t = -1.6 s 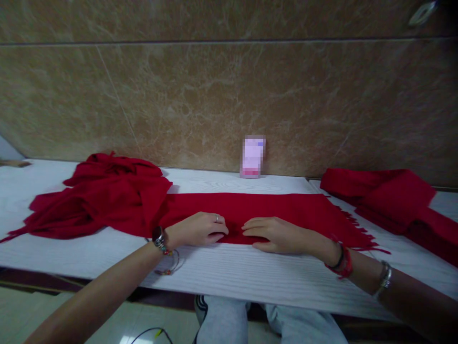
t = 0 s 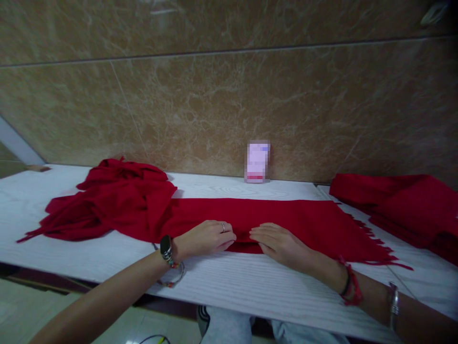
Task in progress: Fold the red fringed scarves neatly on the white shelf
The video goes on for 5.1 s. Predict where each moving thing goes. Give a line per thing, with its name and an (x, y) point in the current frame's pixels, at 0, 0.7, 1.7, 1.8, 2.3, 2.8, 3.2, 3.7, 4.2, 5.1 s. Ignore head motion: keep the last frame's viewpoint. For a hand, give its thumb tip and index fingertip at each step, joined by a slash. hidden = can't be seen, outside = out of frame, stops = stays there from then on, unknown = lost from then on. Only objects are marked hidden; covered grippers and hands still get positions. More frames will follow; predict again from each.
long red fringed scarf: (220, 214) (218, 217) (219, 224) (218, 223) (214, 224) (213, 223) (218, 224) (222, 222) stops
left hand: (233, 241)/(233, 243) (233, 249)/(239, 227) (215, 214)/(216, 209) (205, 209)/(205, 208) (192, 207)/(191, 204) (192, 205)/(187, 205) (212, 213)/(205, 202) unknown
right hand: (260, 244)/(245, 241) (258, 243)/(243, 231) (234, 231)/(234, 211) (234, 230)/(234, 210) (235, 230)/(234, 211) (235, 230)/(234, 211) (235, 230)/(233, 211) (231, 235)/(229, 214) (234, 245)/(238, 219) (301, 219)/(298, 206)

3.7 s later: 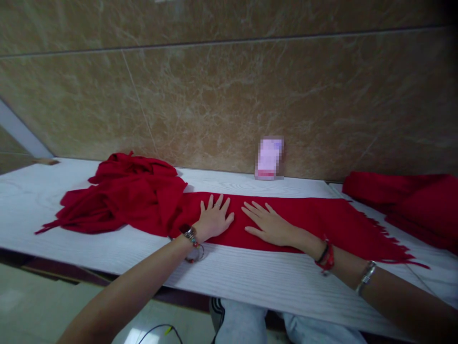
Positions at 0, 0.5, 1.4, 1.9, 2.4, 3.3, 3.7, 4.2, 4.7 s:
right hand: (245, 231)/(241, 210) (249, 240)/(250, 215) (315, 216)/(310, 204) (293, 209)/(287, 197) (329, 206)/(326, 193) (255, 212)/(251, 196) (292, 212)/(286, 199) (319, 211)/(313, 196) (325, 230)/(318, 212)

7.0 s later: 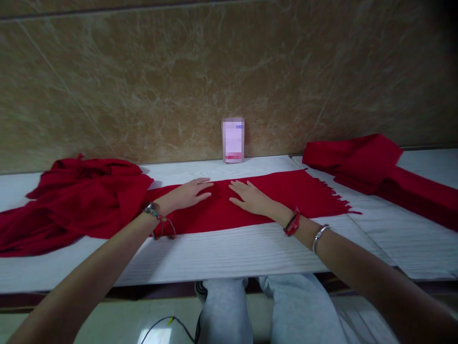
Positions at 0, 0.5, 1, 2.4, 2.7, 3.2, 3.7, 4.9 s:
long red fringed scarf: (205, 208) (205, 208) (205, 208) (205, 207) (203, 206) (213, 186) (275, 180) (260, 184)
left hand: (212, 196)/(215, 188) (210, 193)/(213, 183) (209, 192)/(212, 182) (222, 183)/(221, 184) (221, 182)/(220, 183) (240, 147)/(239, 144) (308, 141)/(307, 140) (289, 212)/(291, 197)
right hand: (230, 200)/(227, 187) (233, 196)/(234, 184) (230, 205)/(225, 190) (234, 222)/(231, 225) (233, 223)/(232, 226) (262, 191)/(251, 187) (357, 181)/(338, 173) (340, 201)/(322, 193)

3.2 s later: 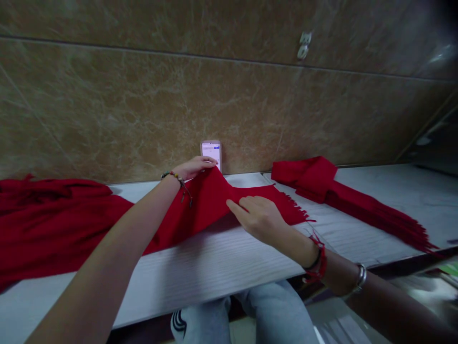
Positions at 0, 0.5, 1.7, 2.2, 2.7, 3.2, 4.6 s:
long red fringed scarf: (193, 205) (245, 197) (230, 202) (218, 209) (216, 210) (214, 206) (205, 217)
left hand: (218, 168)/(217, 165) (273, 162)/(272, 162) (263, 225)/(264, 211) (251, 226)/(261, 226) (243, 218)/(257, 216) (260, 207)/(258, 206) (264, 205)/(249, 191)
right hand: (237, 207)/(228, 204) (309, 194)/(296, 188) (302, 211)/(288, 206) (299, 215)/(284, 209) (301, 215)/(287, 210) (289, 197)/(279, 191) (274, 200)/(267, 190)

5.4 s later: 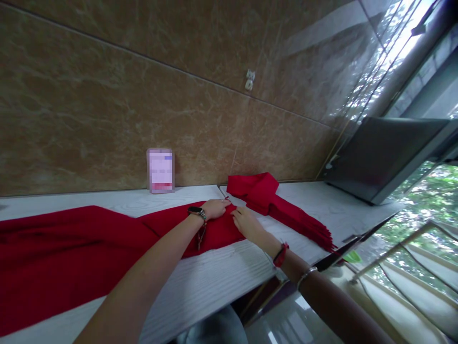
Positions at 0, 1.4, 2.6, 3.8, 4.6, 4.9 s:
long red fringed scarf: (154, 231) (154, 234) (141, 254) (110, 259) (96, 263) (94, 267)
left hand: (227, 207)/(233, 205) (226, 209)/(232, 205) (191, 211)/(195, 200) (125, 249)/(133, 248) (25, 287)/(47, 282) outside/(43, 277)
right hand: (234, 217)/(230, 216) (239, 213)/(233, 210) (216, 220)/(212, 207) (160, 235)/(155, 225) (160, 238)/(154, 229) (158, 243)/(154, 229)

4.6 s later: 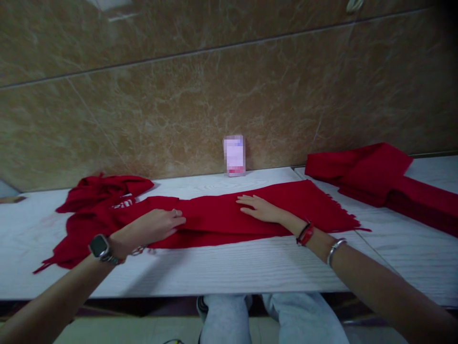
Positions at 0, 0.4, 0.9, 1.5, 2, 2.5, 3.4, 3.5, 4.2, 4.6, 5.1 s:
left hand: (178, 224)/(185, 224) (166, 225)/(182, 221) unknown

